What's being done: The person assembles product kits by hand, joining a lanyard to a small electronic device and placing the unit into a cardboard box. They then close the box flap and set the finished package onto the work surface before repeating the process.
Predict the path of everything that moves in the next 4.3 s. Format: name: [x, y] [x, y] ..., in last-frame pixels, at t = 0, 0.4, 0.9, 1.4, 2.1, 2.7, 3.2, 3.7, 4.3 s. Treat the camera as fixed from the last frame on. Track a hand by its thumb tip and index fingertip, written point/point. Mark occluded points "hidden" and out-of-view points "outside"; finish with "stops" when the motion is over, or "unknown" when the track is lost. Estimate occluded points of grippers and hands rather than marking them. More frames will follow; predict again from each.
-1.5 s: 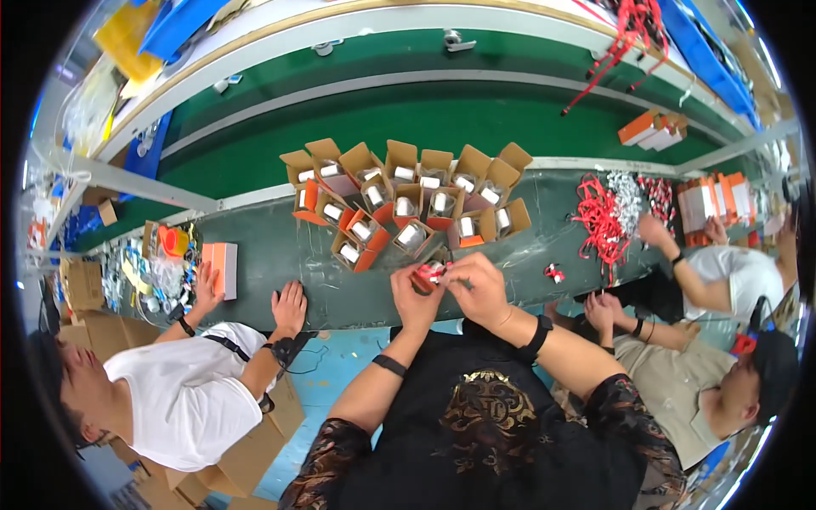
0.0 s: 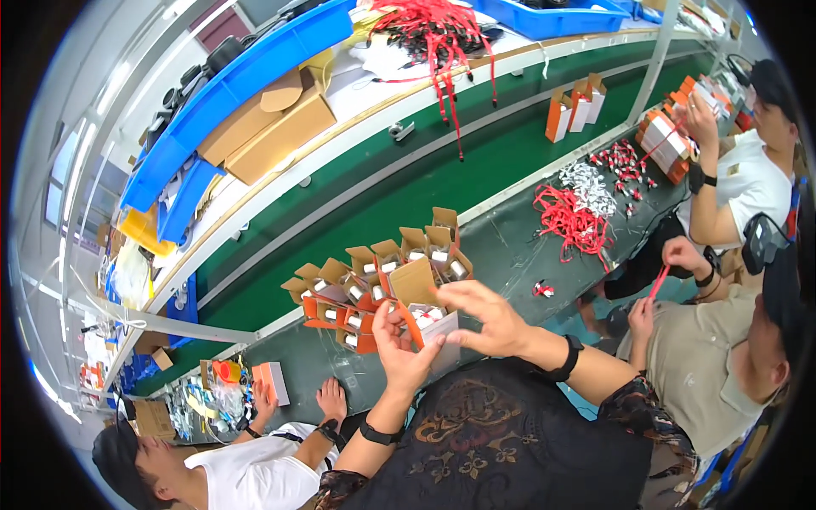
orange and white cardboard box: [430, 326] [436, 335] [429, 344] [427, 352] [404, 364] [292, 361] [283, 377] [290, 379] [290, 379]
bundled red lanyard with white clip: [543, 291] [543, 291] [543, 291] [543, 291] [543, 291] [543, 291] [543, 291] [521, 288] [502, 270]
left hand: [442, 338]/[397, 305] [436, 339]/[414, 301] [433, 339]/[407, 292] [435, 345]/[413, 299] [397, 340]/[387, 313] [290, 359]/[278, 349] [289, 360]/[274, 355] [376, 395]/[365, 387] [388, 351]/[351, 365]
right hand: [449, 335]/[446, 304] [443, 333]/[448, 309] [449, 320]/[436, 298] [445, 321]/[433, 309] [400, 338]/[388, 319] [516, 340]/[517, 331] [555, 332]/[557, 318] [517, 299]/[520, 294] [504, 281]/[503, 279]

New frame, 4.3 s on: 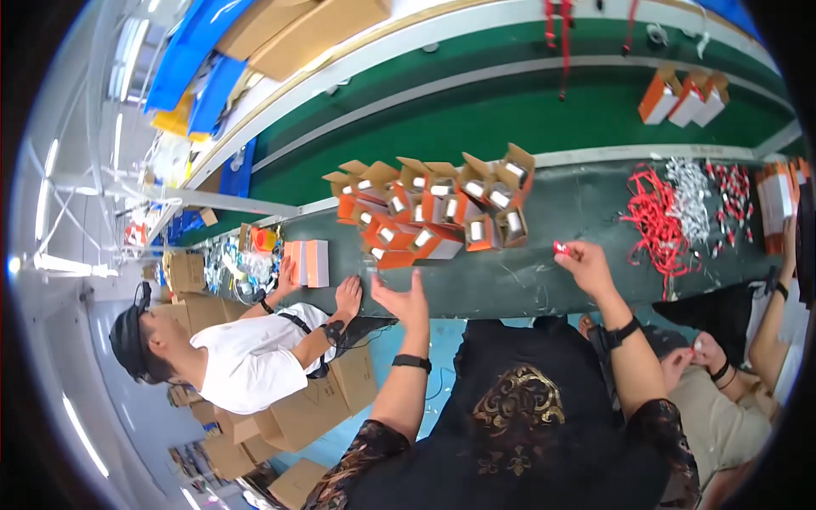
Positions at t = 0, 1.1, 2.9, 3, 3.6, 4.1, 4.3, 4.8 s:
orange and white cardboard box: [390, 256] [375, 308] [381, 333] [379, 334] [397, 349] [398, 320] [391, 309] [388, 298]
bundled red lanyard with white clip: [561, 249] [326, 319] hidden hidden hidden hidden hidden hidden
left hand: [416, 273]/[374, 275] [400, 314]/[366, 307] [407, 340]/[379, 328] [404, 341]/[376, 329] [410, 353]/[356, 346] [401, 330]/[354, 311] [390, 320]/[345, 298] [372, 289]/[352, 267]
right hand: [560, 255]/[561, 252] [385, 322]/[373, 309] [380, 347]/[372, 333] [376, 351]/[368, 335] [384, 352]/[373, 335] [382, 336]/[366, 321] [372, 321]/[360, 305] [373, 305]/[364, 271]

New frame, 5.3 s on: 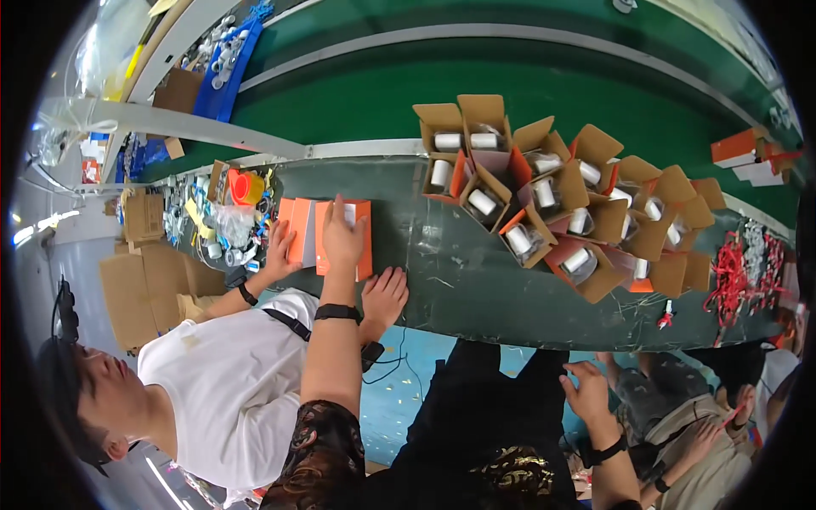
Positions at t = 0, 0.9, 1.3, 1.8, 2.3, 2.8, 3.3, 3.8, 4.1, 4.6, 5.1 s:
orange and white cardboard box: [525, 241] [525, 241] [525, 241] [525, 241] [525, 241] [512, 234] [523, 268] [504, 404] [568, 386] [643, 423] [634, 469]
bundled red lanyard with white clip: [666, 315] [666, 315] [666, 315] [666, 315] [643, 323] [660, 367] [612, 416] hidden hidden hidden hidden
left hand: [361, 219]/[335, 196] [384, 249]/[358, 231] [440, 283]/[418, 253] [517, 377]/[523, 361] [516, 331]/[488, 304] [523, 235]/[474, 217] [540, 260]/[497, 240] [549, 336]/[515, 360] [580, 337]/[527, 333] [636, 370]/[630, 389] [627, 379]/[618, 395]
right hand: [564, 379]/[567, 368] [574, 371]/[578, 361] [583, 372]/[587, 362] [636, 324]/[645, 316] [634, 312]/[643, 298] [657, 350]/[660, 335] [615, 375]/[633, 346] [562, 372]/[564, 355] [601, 413]/[621, 419] [667, 358]/[719, 307] [623, 419]/[654, 410]

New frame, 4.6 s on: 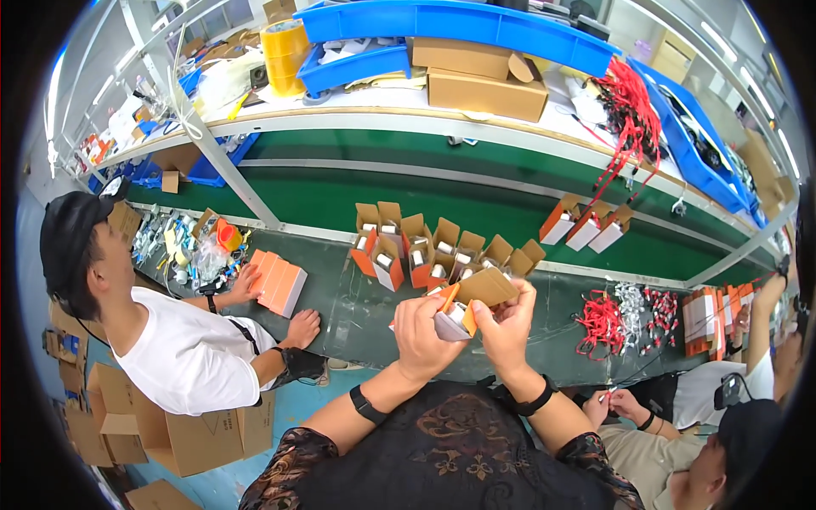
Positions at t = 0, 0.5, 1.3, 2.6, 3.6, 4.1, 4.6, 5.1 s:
orange and white cardboard box: [454, 315] [443, 314] [422, 308] [399, 296] [406, 312] [419, 305] [404, 300] [409, 306]
left hand: [462, 320]/[440, 298] [449, 312]/[432, 297] [433, 314]/[413, 297] [428, 313]/[397, 277] [432, 329]/[411, 296] [440, 326]/[412, 290] [429, 316]/[401, 277] [432, 319]/[409, 284]
right hand: [475, 304]/[503, 273] [448, 325]/[455, 302] [421, 333]/[416, 309] [431, 291]/[427, 279] [429, 299]/[432, 278] [428, 319]/[433, 293] [432, 296]/[422, 276] [420, 316]/[420, 289]

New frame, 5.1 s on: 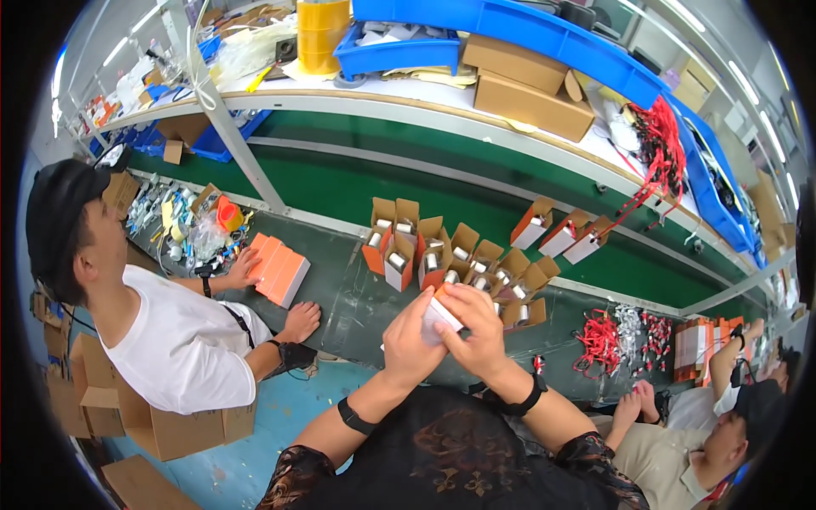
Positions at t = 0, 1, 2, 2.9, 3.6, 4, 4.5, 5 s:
orange and white cardboard box: [440, 319] [315, 271] [311, 283] [311, 283] [311, 283] [311, 283] [311, 283] hidden
orange and white cardboard box: hidden [437, 312] [435, 322] [458, 342] [464, 341] [480, 360] [459, 346] [462, 360]
bundled red lanyard with white clip: [538, 365] [538, 365] [515, 367] hidden hidden hidden hidden hidden
left hand: [450, 329]/[433, 292] [330, 294]/[319, 270] [434, 331]/[422, 308] [450, 364]/[441, 311] [460, 311]/[475, 278] [481, 362]/[476, 321] [445, 354]/[468, 323] [475, 365]/[463, 298]
right hand: [439, 325]/[443, 298] [477, 410]/[485, 402] [502, 377]/[508, 361] [479, 360]/[506, 325] [504, 313]/[523, 288] [501, 325]/[498, 325] [491, 330]/[497, 303] [490, 329]/[494, 325]

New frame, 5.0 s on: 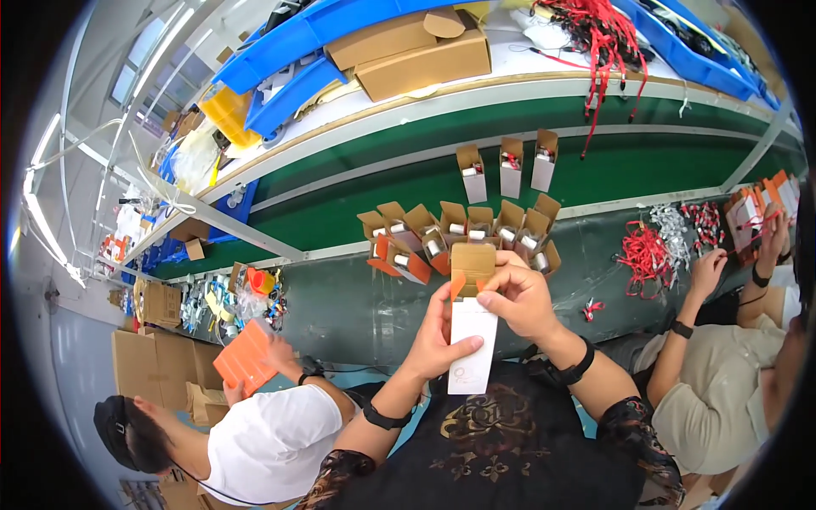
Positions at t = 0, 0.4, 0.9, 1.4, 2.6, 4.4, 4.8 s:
orange and white cardboard box: [472, 338] [463, 348] [476, 349] [474, 350] [338, 315] [323, 308] [323, 308]
orange and white cardboard box: [380, 254] [380, 254] [380, 254] [380, 254] [380, 254] [395, 306] [417, 311]
bundled red lanyard with white clip: [592, 309] [592, 309] [592, 309] [592, 309] [592, 309] [400, 310] [407, 313]
left hand: [482, 339]/[452, 277] [468, 342]/[456, 303] [490, 341]/[466, 284] [493, 342]/[470, 287] [347, 320]/[325, 315] [431, 322]/[409, 303] [446, 324]/[424, 301]
right hand: [481, 300]/[484, 296] [481, 303]/[478, 305] [483, 323]/[473, 296] [487, 306]/[479, 293] [529, 362]/[532, 348] [448, 326]/[446, 318] [468, 347]/[445, 325]

